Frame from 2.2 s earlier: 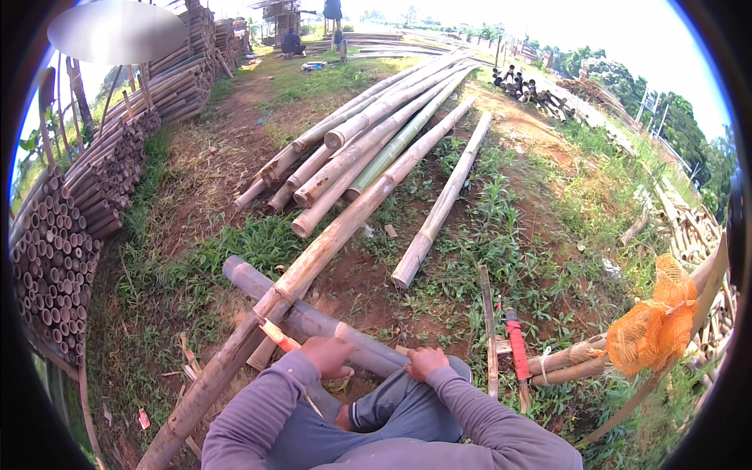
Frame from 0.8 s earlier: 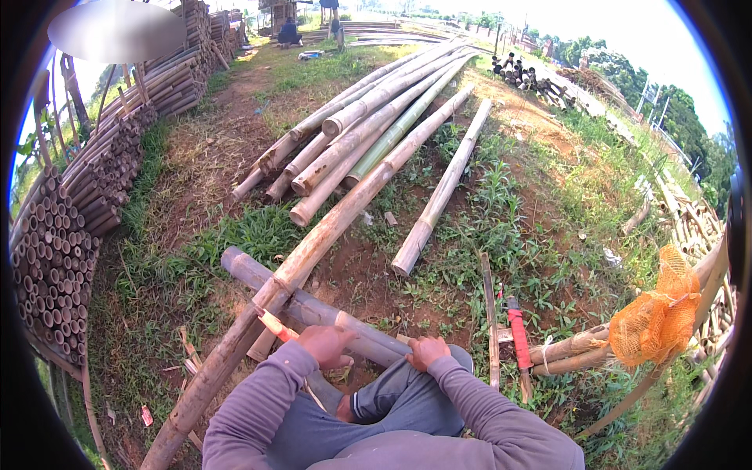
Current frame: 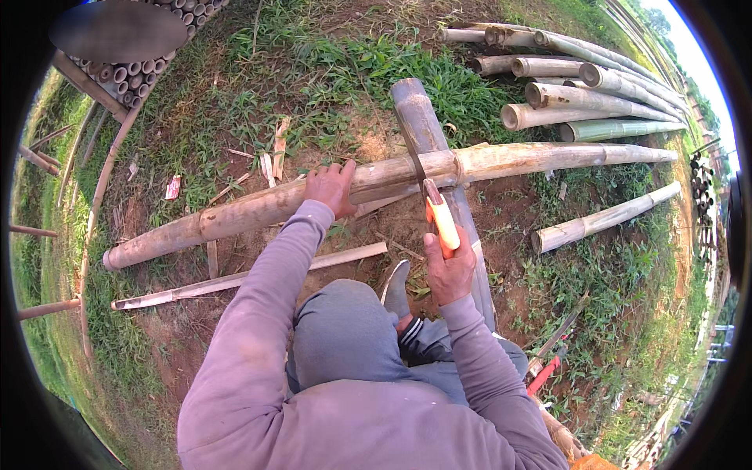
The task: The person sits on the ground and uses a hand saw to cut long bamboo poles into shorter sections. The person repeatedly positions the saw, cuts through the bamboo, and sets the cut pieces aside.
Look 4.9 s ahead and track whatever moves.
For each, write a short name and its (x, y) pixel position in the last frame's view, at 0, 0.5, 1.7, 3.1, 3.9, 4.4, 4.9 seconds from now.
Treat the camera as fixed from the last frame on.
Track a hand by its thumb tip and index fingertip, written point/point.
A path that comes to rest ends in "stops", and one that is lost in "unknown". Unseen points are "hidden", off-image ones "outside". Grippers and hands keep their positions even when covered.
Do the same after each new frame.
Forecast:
hand saw with orange handle: (430, 192) (441, 258) (437, 267) (442, 270) (440, 200) (441, 194) (434, 214)
long bamboo pole: (452, 167) (438, 165) (437, 166) (435, 164) (449, 165) stops
right hand: (424, 240)/(444, 224) (456, 312)/(467, 298) (441, 310)/(452, 302) (444, 316)/(459, 305) (425, 207)/(437, 207) (428, 219)/(440, 219) (432, 240)/(443, 237)

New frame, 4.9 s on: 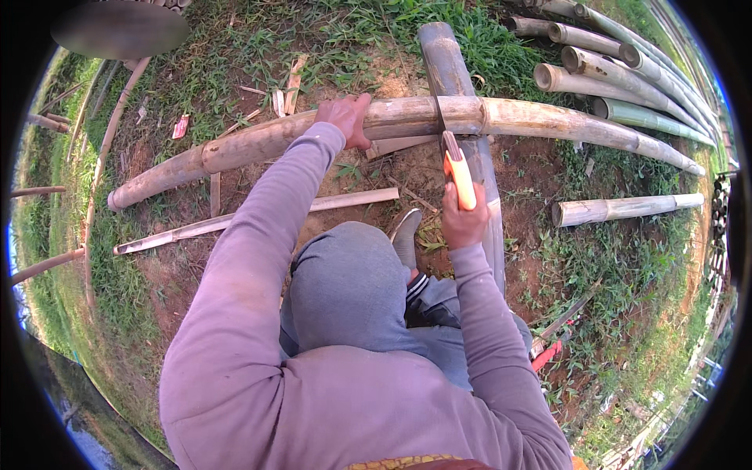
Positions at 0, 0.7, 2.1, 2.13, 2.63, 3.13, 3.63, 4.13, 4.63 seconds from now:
hand saw with orange handle: (451, 148) (448, 246) (446, 120) (447, 119) (444, 119) (445, 120) (448, 128) (448, 132) (446, 163)
right hand: (446, 189)/(459, 187) (431, 301)/(443, 294) (442, 153)/(461, 135) (442, 148)/(461, 129) (438, 148)/(456, 130) (438, 149)/(457, 132) (442, 156)/(461, 138) (443, 160)/(458, 145) (440, 200)/(458, 181)

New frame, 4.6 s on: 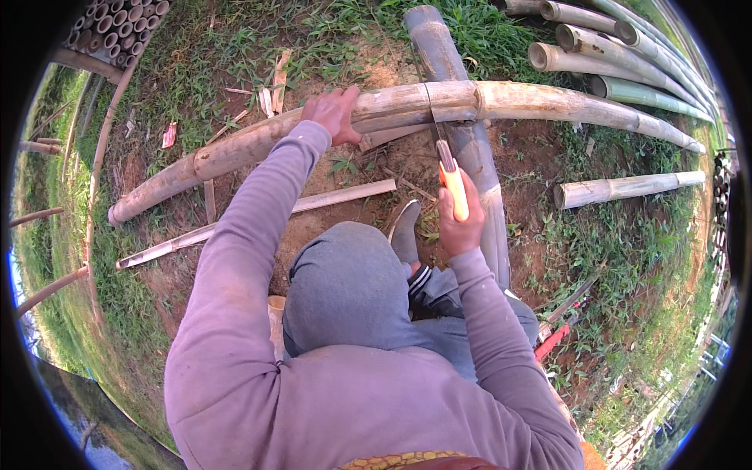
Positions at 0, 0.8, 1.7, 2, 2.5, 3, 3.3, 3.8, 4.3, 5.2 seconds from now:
hand saw with orange handle: (444, 153) (449, 176) (445, 124) (455, 236) (456, 231) (457, 219) (446, 135) (414, 211) (339, 205) (339, 205)
long bamboo pole: (458, 100) (454, 98) (465, 100) (458, 99) (458, 98) (455, 97) (508, 100) (550, 98) stops
short bamboo section: hidden hidden hidden hidden hidden hidden hidden (206, 208) (185, 301) (206, 317)
left hand: (356, 138)/(351, 96) (350, 132)/(345, 88) (358, 134)/(355, 92) (351, 141)/(348, 97) (351, 139)/(347, 95) (351, 139)/(348, 94) (357, 138)/(355, 90) (353, 190)/(354, 134) (191, 211)/(204, 205) (199, 338)/(199, 346)
right hand: (440, 192)/(457, 171) (442, 213)/(460, 189) (438, 142)/(454, 127) (455, 280)/(477, 252) (454, 274)/(475, 248) (450, 265)/(471, 238) (435, 162)/(453, 147) (443, 237)/(469, 205) (437, 212)/(426, 207) (398, 195)/(399, 186)

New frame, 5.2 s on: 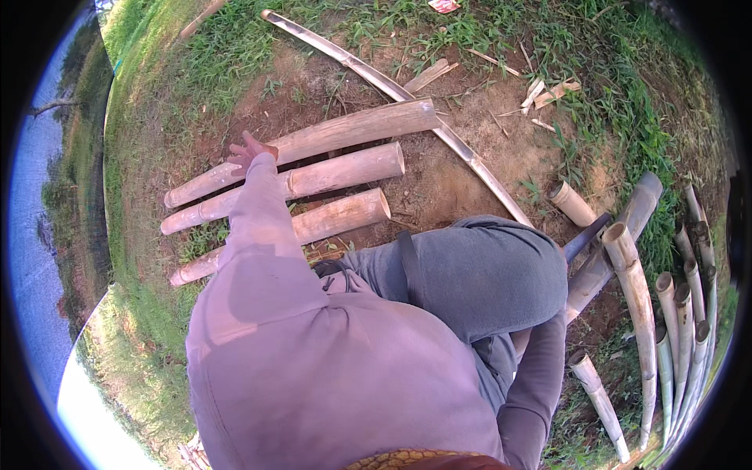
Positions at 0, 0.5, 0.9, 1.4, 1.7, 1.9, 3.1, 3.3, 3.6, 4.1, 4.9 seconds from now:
long bamboo pole: (638, 303) (638, 303) (638, 303) (638, 303) (638, 303) (638, 303) (603, 218) (564, 175) stops
short bamboo section: (323, 137) (373, 115) (313, 157) (514, 202) stops
thin split bamboo strip: (405, 98) (405, 98) (405, 98) (437, 130) (480, 136) (540, 227) (482, 290) (483, 290) (454, 204) (518, 143) (532, 126)
left hand: (261, 136)/(250, 140) (422, 139)/(429, 100) (372, 150)/(363, 119) (433, 140)/(448, 132) (462, 133)/(468, 124) (503, 221)/(512, 201) outside (508, 89)/(526, 55) (542, 232)/(563, 207) (487, 140)/(506, 120) (456, 76)/(472, 56)
right hand: (537, 249)/(540, 244) (531, 317)/(532, 318) (515, 318)/(517, 319) (512, 319)/(515, 320) (529, 299)/(551, 295) (549, 263)/(572, 257) (478, 320)/(491, 319) (480, 323)/(494, 322) (492, 324)/(508, 324) (565, 280)/(588, 261) (589, 229)/(603, 214)

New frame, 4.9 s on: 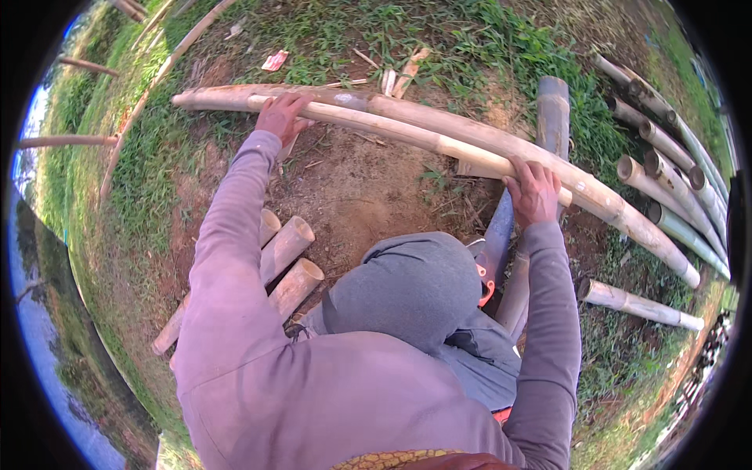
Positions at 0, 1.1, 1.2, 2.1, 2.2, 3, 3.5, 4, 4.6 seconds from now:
hand saw with orange handle: (497, 241) (499, 245) (501, 242) (576, 322) (592, 311) (618, 255) (622, 263) (620, 248) (590, 242)
long bamboo pole: (476, 133) (506, 144) (507, 144) (516, 145) (509, 144) (500, 141) (503, 141) (492, 141) (474, 139)
thin split bamboo strip: (388, 128) (417, 119) (421, 120) (452, 130) (448, 127) (443, 125) (438, 126) (383, 201) (383, 201)
left hand: (308, 125)/(311, 97) (502, 198)/(517, 140) unknown
right hand: (507, 181)/(512, 158) (456, 284)/(472, 277) (455, 283)/(470, 279) (523, 367)/(536, 359) (531, 337)/(545, 334) (549, 253)/(568, 245) (553, 250)/(572, 244) (547, 247)/(573, 240) (522, 238)/(548, 227)

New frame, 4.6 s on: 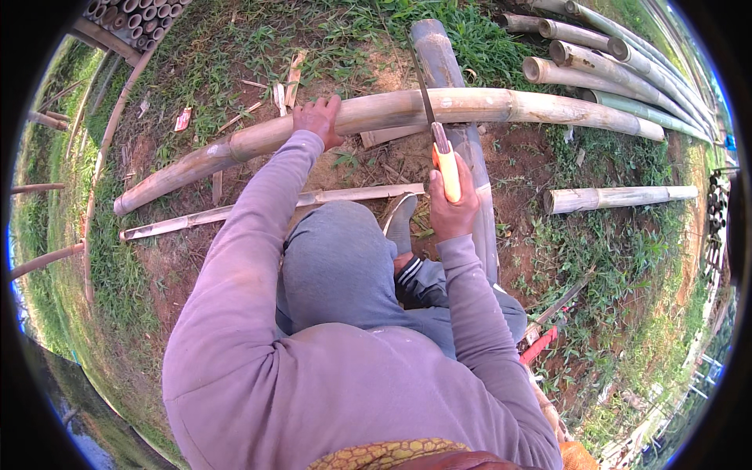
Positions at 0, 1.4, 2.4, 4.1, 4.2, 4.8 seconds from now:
hand saw with orange handle: (435, 127) (438, 166) (435, 118) (447, 222) (450, 231) (435, 113)
left hand: (336, 139)/(335, 99) (336, 137)/(331, 105) (343, 138)/(337, 105) (338, 140)/(333, 109) (339, 141)/(334, 109) (374, 133)/(372, 94)
right hand: (433, 172)/(454, 150) (435, 219)/(459, 196) (432, 160)/(454, 139) (440, 252)/(464, 229) (442, 270)/(466, 246) (431, 151)/(446, 145)

